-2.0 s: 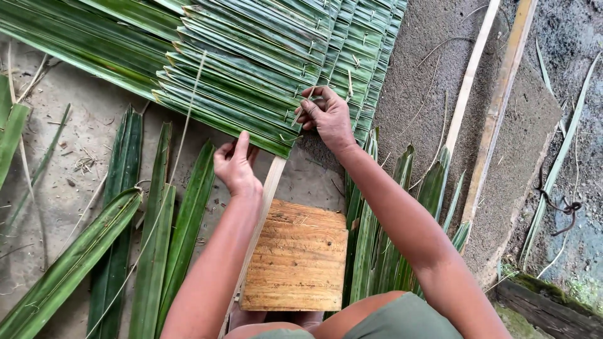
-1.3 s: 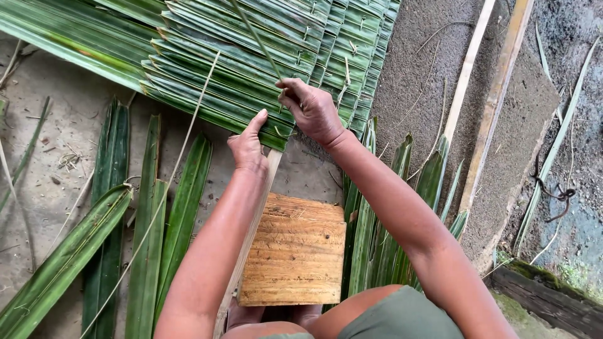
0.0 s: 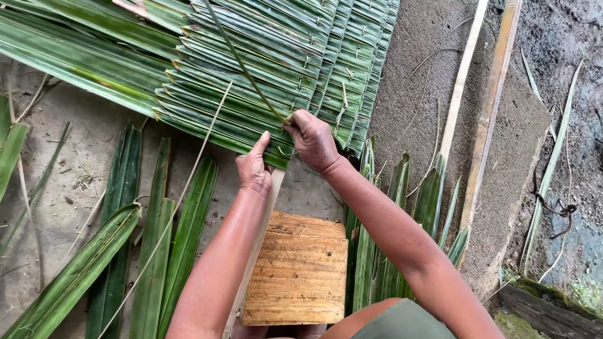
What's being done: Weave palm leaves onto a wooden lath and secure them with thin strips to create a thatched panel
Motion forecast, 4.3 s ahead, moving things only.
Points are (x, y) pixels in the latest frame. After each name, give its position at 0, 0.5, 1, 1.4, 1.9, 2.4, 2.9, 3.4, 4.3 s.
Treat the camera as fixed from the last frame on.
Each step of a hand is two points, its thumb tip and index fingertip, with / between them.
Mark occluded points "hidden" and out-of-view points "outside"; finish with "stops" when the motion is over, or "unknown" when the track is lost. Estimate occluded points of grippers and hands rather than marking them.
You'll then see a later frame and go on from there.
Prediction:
palm thatch panel on a wooden lath: (236, 75) (236, 76) (239, 75) (241, 73) (247, 70) (241, 65) (239, 63) (237, 69) (240, 71)
long thin stitching strip: (245, 71) (220, 83) (227, 108) (234, 103) (253, 91) (226, 73) (180, 43) stops
right hand: (283, 125)/(287, 125) (283, 126)/(284, 127) (281, 131)/(285, 131) (282, 130)/(288, 130) (308, 130)/(308, 126) (268, 143)/(272, 142) (275, 145)/(280, 152) (267, 149)/(267, 151) (266, 150)/(268, 154)

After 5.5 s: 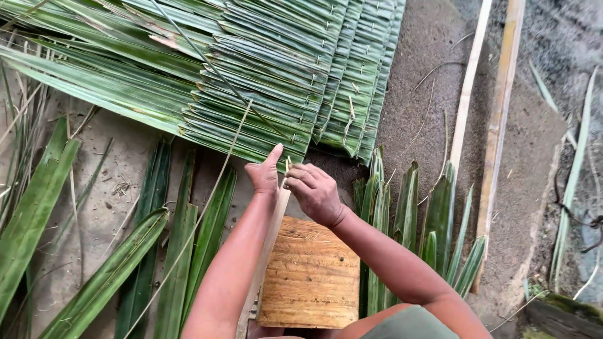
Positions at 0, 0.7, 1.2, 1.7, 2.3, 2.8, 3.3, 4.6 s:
palm thatch panel on a wooden lath: (254, 75) (249, 59) (247, 58) (248, 62) (243, 58) (248, 64) (259, 58) (262, 65)
long thin stitching strip: (221, 80) (356, 294) (316, 48) (307, 106) (272, 138) (269, 127) (292, 180) (291, 249)
left hand: (284, 143)/(272, 146) (282, 141)/(264, 164) (253, 134)/(247, 147) (271, 133)/(257, 141) (264, 133)/(257, 148) (266, 134)/(260, 146) (282, 140)/(274, 151) (281, 142)/(271, 145)
right hand: (284, 185)/(283, 183) (398, 338)/(406, 335) (427, 48)/(418, 39) (261, 121)/(263, 115) (249, 136)/(253, 129) (269, 128)/(269, 120) (288, 186)/(285, 182) (300, 256)/(281, 227)

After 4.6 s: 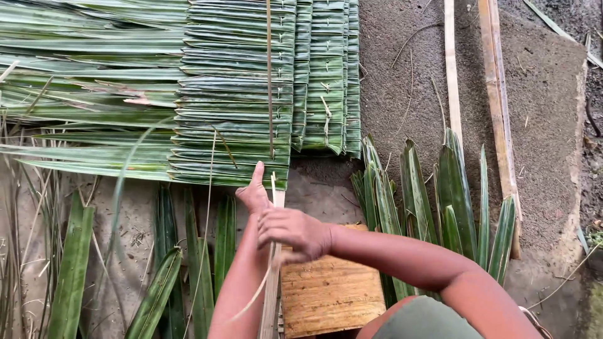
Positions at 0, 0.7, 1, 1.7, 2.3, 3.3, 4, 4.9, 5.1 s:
long thin stitching strip: (269, 268) (271, 203) (260, 282) (270, 148) (270, 187) (268, 189) (266, 190) (264, 270) (266, 229)
left hand: (260, 163)/(253, 167) (260, 161)/(256, 171) (257, 164)/(247, 172) (249, 167)/(254, 184) (254, 171)/(265, 160) (257, 173)/(265, 161) (247, 183)/(255, 168) (255, 193)/(261, 159) (253, 181)/(263, 159)
right hand: (275, 274)/(257, 249) (269, 216)/(271, 213) (270, 276)/(279, 269) (270, 120)/(271, 119) (278, 146)/(278, 143) (279, 150)/(283, 146) (274, 152)/(279, 148) (264, 280)/(250, 263) (249, 259)/(263, 266)

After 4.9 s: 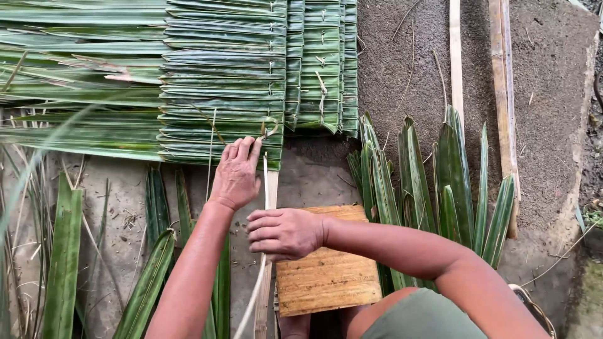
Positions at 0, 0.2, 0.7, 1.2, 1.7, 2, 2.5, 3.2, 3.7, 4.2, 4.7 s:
palm thatch panel on a wooden lath: (212, 87) (212, 87) (207, 88) (216, 89) (216, 89) (216, 86) (220, 86) (227, 61) stops
long thin stitching strip: (264, 254) (263, 218) (269, 270) (210, 321) (227, 270) (275, 234) (228, 270) (288, 199) stops
long green palm leaf: hidden hidden hidden hidden hidden hidden hidden hidden hidden (431, 281) (430, 297)
left hand: (253, 177)/(259, 142) (250, 164)/(260, 141) (240, 176)/(248, 154) (264, 144)/(284, 156) (266, 149)/(286, 160) (267, 156)/(283, 162) (269, 154)/(286, 168) (262, 198)/(248, 195) (106, 299)/(119, 280) unknown
right hand: (263, 267)/(249, 249) (248, 246)/(262, 252) outside (247, 333)/(280, 331) (271, 228)/(278, 216) (274, 147)/(270, 166) (283, 155)/(277, 174) (386, 242)/(381, 244) (394, 285)/(392, 285) (417, 304)/(416, 295) (415, 264)/(427, 252)

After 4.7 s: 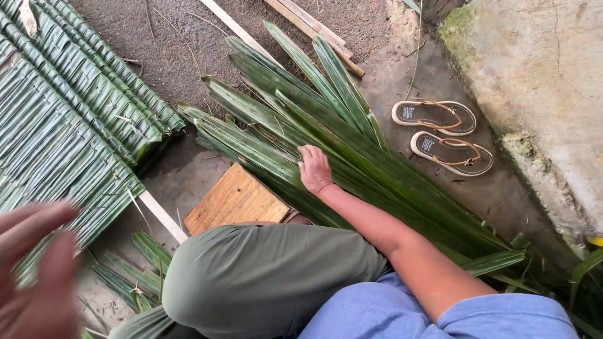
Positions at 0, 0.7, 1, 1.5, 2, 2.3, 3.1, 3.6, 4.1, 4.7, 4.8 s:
long green palm leaf: (325, 174) (304, 156) (222, 179) (192, 173) (198, 183) (207, 186) (168, 177) (160, 183) (151, 184) (148, 186) (143, 189)
long green palm leaf: hidden hidden (326, 159) (326, 159) (327, 165) (312, 147) (155, 178) (135, 185) (121, 185) (121, 189) (112, 194)
right hand: (300, 163)/(299, 147) (299, 151)/(292, 146) (257, 184)/(249, 180) (306, 150)/(297, 136) (305, 156)/(307, 152) (279, 121)/(280, 112) (178, 169)/(178, 148) (163, 173)/(173, 148) (159, 172)/(172, 149) (159, 170)/(173, 147) (154, 174)/(167, 149)

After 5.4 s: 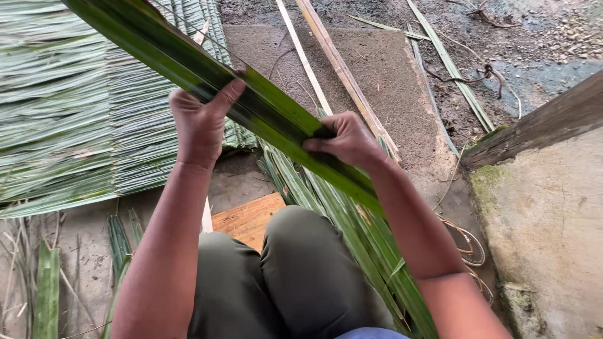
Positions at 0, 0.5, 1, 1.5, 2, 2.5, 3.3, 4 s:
long green palm leaf: (269, 127) (312, 137) (310, 193) (228, 194) (229, 186) (232, 186) (232, 184) (227, 186)
long green palm leaf: (285, 111) (315, 124) (309, 182) (224, 183) (224, 176) (229, 177) (228, 175) (223, 177)
left hand: (247, 84)/(234, 74) (278, 113)/(270, 123) (283, 190)/(279, 194) (192, 207)/(186, 211) (194, 191)/(186, 193) (194, 191)/(189, 195) (197, 176)/(189, 181) (197, 174)/(190, 179)
right hand: (298, 151)/(311, 148) (325, 148)/(335, 140) (319, 190)/(325, 186) (223, 188)/(226, 185) (226, 184)/(229, 181) (221, 182)/(223, 180) stops

